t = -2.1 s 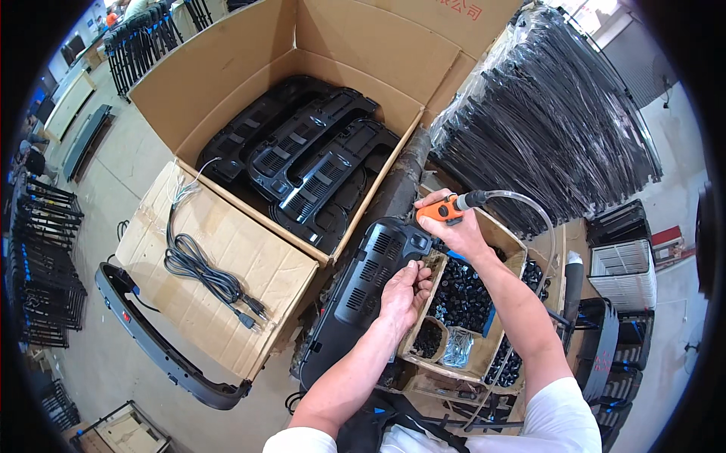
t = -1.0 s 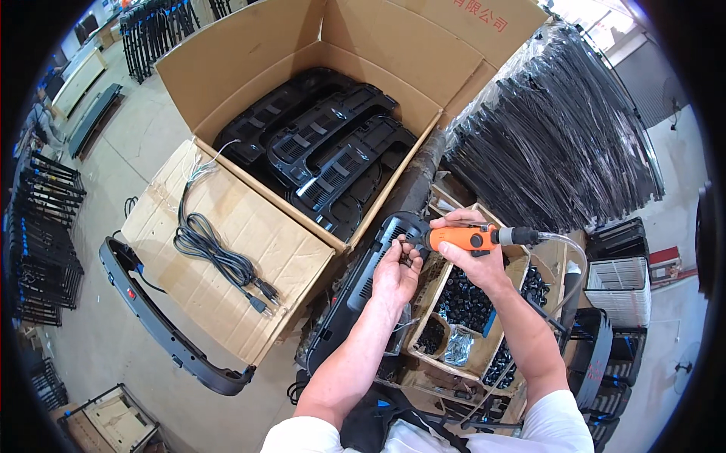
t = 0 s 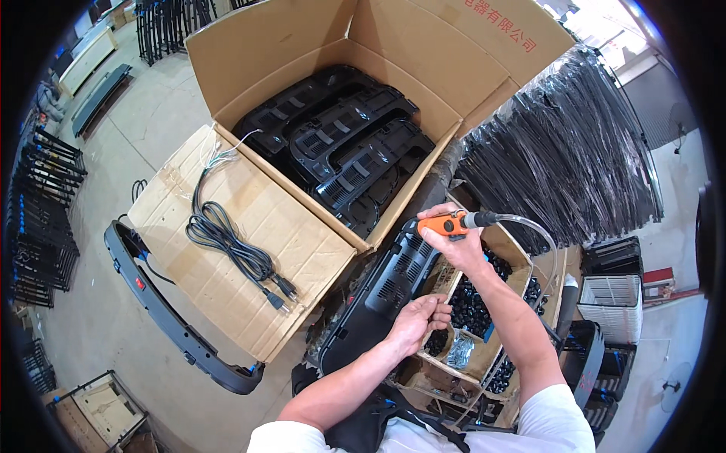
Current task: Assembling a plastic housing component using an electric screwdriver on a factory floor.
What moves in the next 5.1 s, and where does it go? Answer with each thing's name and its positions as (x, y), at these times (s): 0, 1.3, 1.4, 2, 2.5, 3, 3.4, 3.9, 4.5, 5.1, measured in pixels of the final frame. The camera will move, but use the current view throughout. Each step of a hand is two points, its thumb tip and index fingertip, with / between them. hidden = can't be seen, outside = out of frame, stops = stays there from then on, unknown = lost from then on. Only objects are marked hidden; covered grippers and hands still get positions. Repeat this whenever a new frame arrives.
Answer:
orange electric screwdriver: (447, 224) (543, 343) (546, 366) (539, 405) (526, 387) (496, 319) stops
small black plastic cap: hidden hidden hidden hidden hidden hidden (470, 311) (446, 351) (430, 358) (412, 366)
left hand: (433, 298)/(445, 299) (403, 360)/(407, 363) (403, 360)/(405, 363) (442, 332)/(434, 329) (425, 295)/(423, 289) (442, 300)/(441, 289) (471, 300)/(473, 302) (447, 348)/(448, 346) (430, 359)/(430, 356) (412, 365)/(416, 367)
right hand: (425, 232)/(429, 213) (521, 339)/(537, 316) (527, 361)/(543, 340) (529, 404)/(539, 391) (515, 386)/(522, 375) (482, 315)/(489, 308) (456, 343)/(455, 340) (451, 344)/(449, 340) (462, 349)/(456, 352) (424, 363)/(418, 358)

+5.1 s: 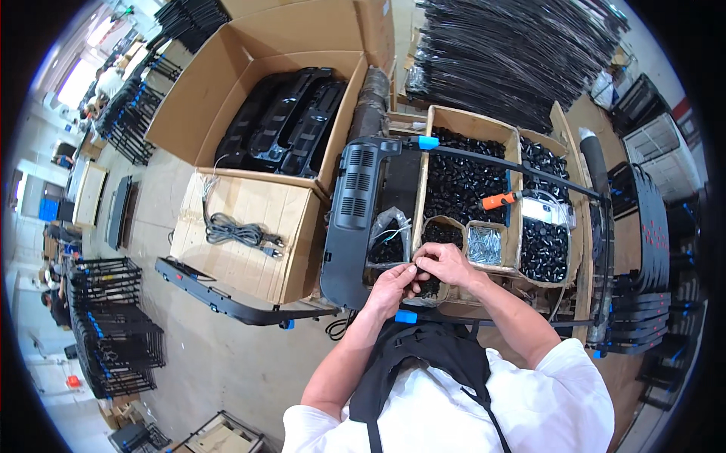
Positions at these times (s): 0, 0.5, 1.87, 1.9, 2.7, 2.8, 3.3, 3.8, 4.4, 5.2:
small black plastic cap: (415, 268) (380, 267) (367, 265) (368, 265) hidden hidden hidden hidden hidden hidden
left hand: (413, 267)/(422, 269) (380, 268)/(389, 272) (362, 267)/(372, 262) (363, 266)/(373, 262) (365, 249)/(385, 249) (368, 259)/(387, 259) (370, 279)/(384, 275) (398, 288)/(405, 280) (426, 283)/(431, 279) (417, 246)/(429, 244)
right hand: (421, 260)/(419, 259) (387, 271)/(381, 258) (363, 247)/(353, 238) (363, 248)/(354, 239) (360, 192)/(359, 181) (353, 178)/(353, 168) (351, 175)/(349, 164) (447, 238)/(442, 233) (427, 241)/(431, 241) (443, 237)/(440, 235)

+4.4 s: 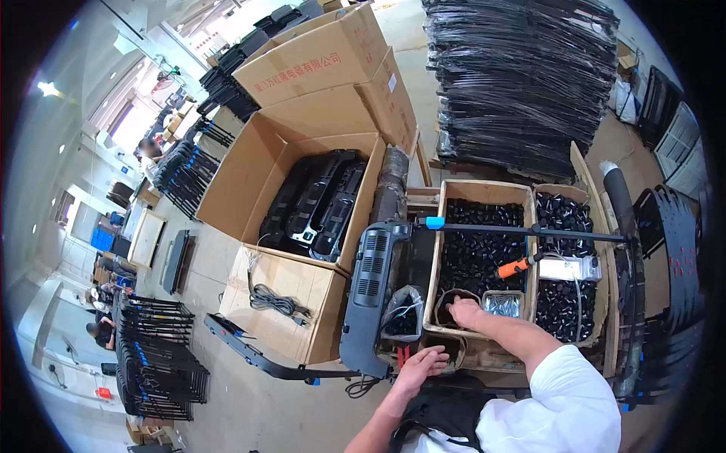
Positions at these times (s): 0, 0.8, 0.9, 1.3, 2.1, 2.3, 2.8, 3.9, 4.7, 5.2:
orange electric screwdriver: (513, 267) (513, 267) (513, 267) (513, 267) (482, 262) (484, 264) (496, 279) (387, 275) (369, 232) (357, 235)
handful of small black screws: hidden (454, 301) (450, 307) (451, 318) hidden hidden hidden (393, 289) hidden hidden
left hand: (434, 353)/(442, 349) (429, 318)/(442, 316) (431, 315)/(445, 310) (439, 308)/(447, 306) (425, 342)/(436, 342) (428, 342)/(437, 342) (422, 314)/(431, 316) (383, 274)/(392, 270) (388, 276)/(398, 274) (387, 278)/(396, 278)
right hand: (447, 311)/(453, 310) (456, 308)/(454, 307) (451, 313)/(448, 310) (478, 301)/(478, 294) (474, 267)/(483, 251) (476, 270)/(485, 254) (481, 279)/(491, 260) (383, 278)/(393, 254) (365, 238)/(371, 220) (356, 242)/(360, 224)

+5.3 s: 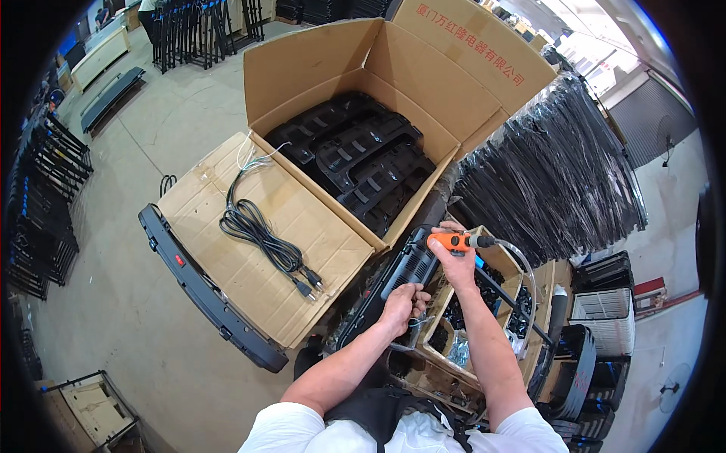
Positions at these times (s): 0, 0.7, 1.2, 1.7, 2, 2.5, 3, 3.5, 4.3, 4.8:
orange electric screwdriver: (451, 242) (443, 225) (474, 273) (468, 283) (464, 286) (452, 261) (441, 246) (451, 326) (421, 330) (399, 327)
handful of small black screws: hidden hidden (400, 290) (400, 291) (403, 293) (397, 305) (391, 317) (385, 330) hidden hidden
left hand: (413, 284)/(423, 289) (414, 284)/(420, 284) (400, 275)/(408, 274) (398, 274)/(406, 273) (399, 275)/(410, 273) (411, 296)/(421, 297) (403, 310)/(413, 313) (380, 311)/(390, 312) (379, 340)/(391, 342) (377, 343)/(387, 348)
right hand: (432, 242)/(442, 226) (425, 232)/(431, 218) (456, 273)/(464, 253) (451, 284)/(458, 263) (445, 284)/(456, 264) (434, 261)/(444, 243) (421, 251)/(426, 240) (432, 327)/(443, 303) (401, 332)/(410, 307) (381, 328)/(384, 310)

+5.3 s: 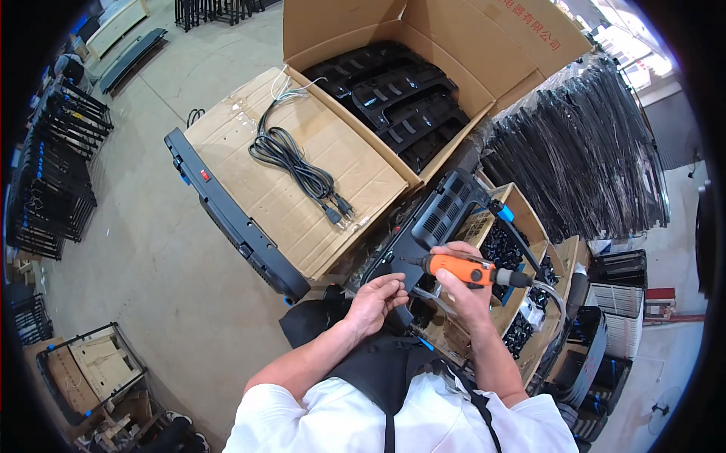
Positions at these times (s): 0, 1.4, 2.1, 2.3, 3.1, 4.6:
orange electric screwdriver: (463, 270) (441, 289) (417, 283) (460, 297) (473, 421) (473, 356)
left hand: (395, 281)/(404, 279) (384, 269)/(396, 264) (401, 289)/(413, 286) (398, 293)/(410, 291) (476, 279)/(476, 281) (442, 337)/(417, 337)
right hand: (439, 274)/(449, 246) (417, 291)/(428, 264) (401, 285)/(403, 263) (437, 299)/(447, 272) (465, 417)/(469, 408) (461, 389)/(453, 391)

